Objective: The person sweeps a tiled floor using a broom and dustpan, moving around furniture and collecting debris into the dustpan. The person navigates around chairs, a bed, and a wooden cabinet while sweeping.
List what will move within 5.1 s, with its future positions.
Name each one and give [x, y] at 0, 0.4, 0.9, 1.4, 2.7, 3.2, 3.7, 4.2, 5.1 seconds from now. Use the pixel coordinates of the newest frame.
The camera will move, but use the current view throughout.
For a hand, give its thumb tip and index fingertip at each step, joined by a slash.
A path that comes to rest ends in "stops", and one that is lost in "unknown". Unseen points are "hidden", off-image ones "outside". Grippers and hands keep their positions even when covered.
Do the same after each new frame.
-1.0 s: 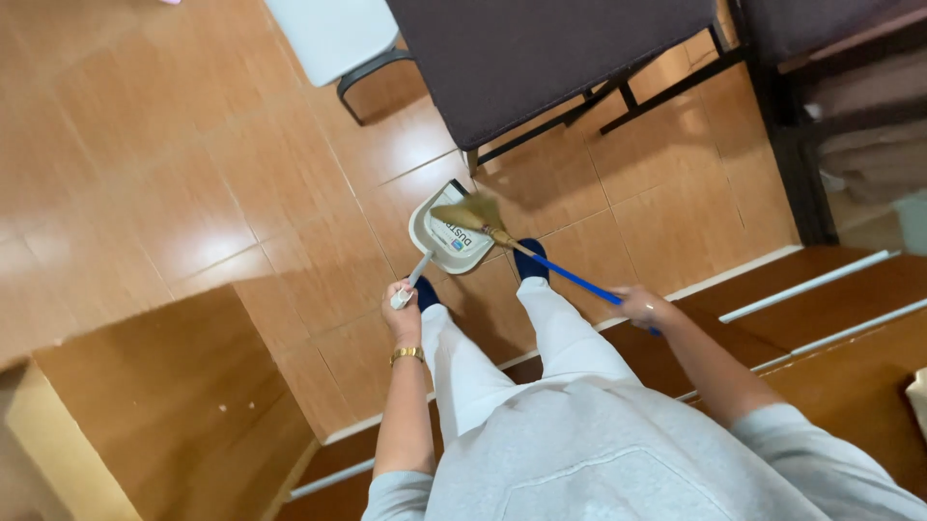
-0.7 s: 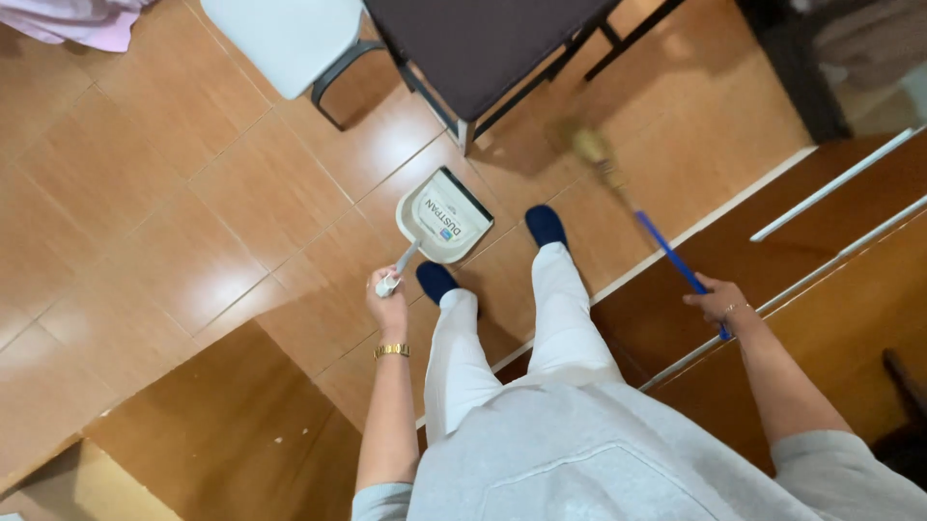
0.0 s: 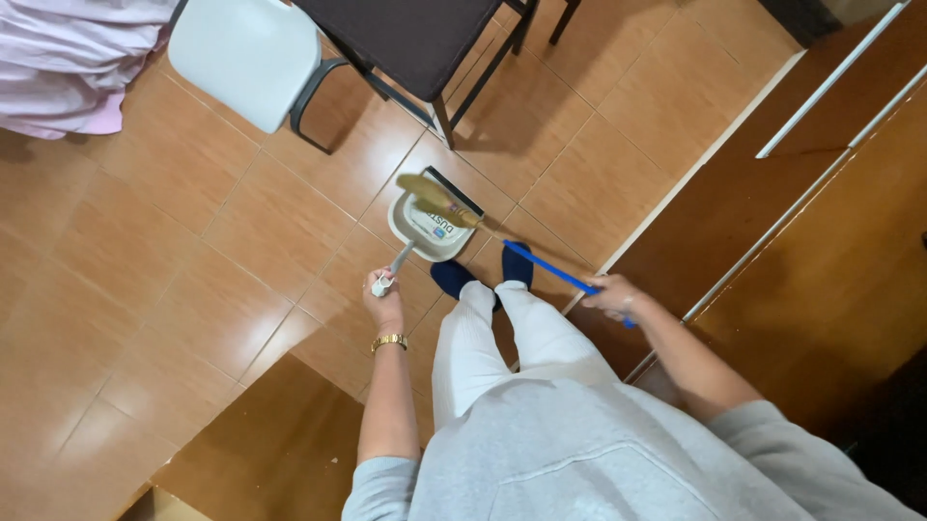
straw broom with blue handle: [516, 247] [647, 237] [497, 269] [591, 296] [431, 251] [407, 193] [399, 207] [376, 216] [335, 238]
white long-handled dustpan: [432, 220] [431, 221] [415, 214] [383, 210] [348, 215] [304, 230] [289, 231] [284, 227] [249, 223]
left hand: [394, 277]/[391, 277] [388, 278]/[385, 279] [376, 264]/[369, 262] [327, 248]/[323, 247] [299, 261]/[293, 258] [266, 290]/[255, 289] [257, 292]/[244, 293] [257, 287]/[242, 285] [217, 281]/[212, 277]
right hand: [584, 303]/[583, 278] [664, 301]/[676, 279] [527, 325]/[537, 304] [567, 346]/[590, 335] [472, 318]/[478, 294] [428, 262]/[436, 246] [462, 263]/[463, 237] [432, 257]/[438, 241] [379, 288]/[376, 275]

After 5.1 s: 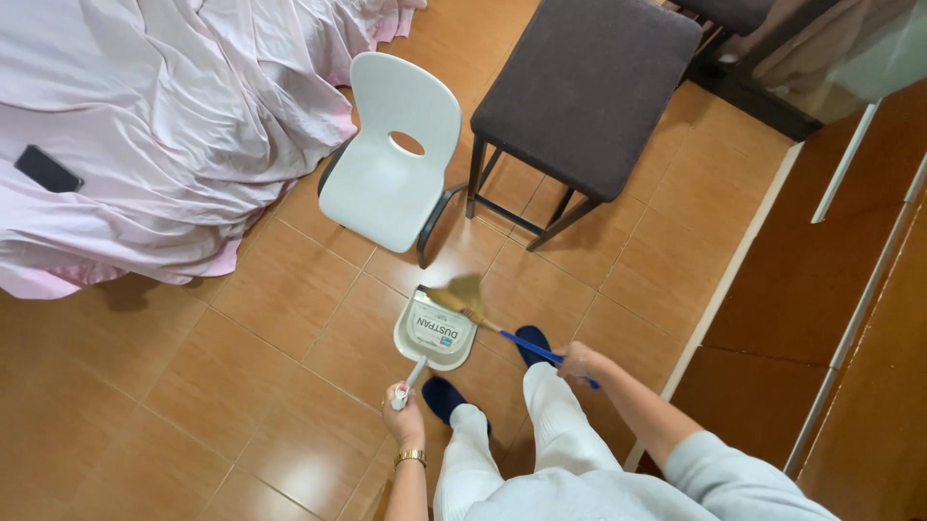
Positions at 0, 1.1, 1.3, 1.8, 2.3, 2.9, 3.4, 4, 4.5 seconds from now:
straw broom with blue handle: [507, 334] [464, 367] [499, 329] [509, 290] [484, 289] [408, 367] [440, 398] [424, 428] [292, 367]
white long-handled dustpan: [435, 330] [371, 357] [364, 342] [350, 293] [324, 263] [294, 265] [318, 286] [265, 284] [198, 270]
left hand: [409, 390]/[406, 386] [334, 397]/[331, 393] [326, 387]/[322, 384] [300, 338]/[304, 332] [279, 297]/[283, 295] [273, 288]/[276, 283] [273, 300]/[271, 304] [221, 287]/[224, 287] [173, 287]/[177, 286]
right hand: [562, 374]/[549, 364] [531, 420]/[533, 398] [566, 390]/[565, 366] [532, 343]/[534, 344] [505, 346]/[508, 341] [411, 449]/[435, 428] [414, 438]/[424, 441] [394, 501]/[420, 487] [266, 428]/[282, 411]

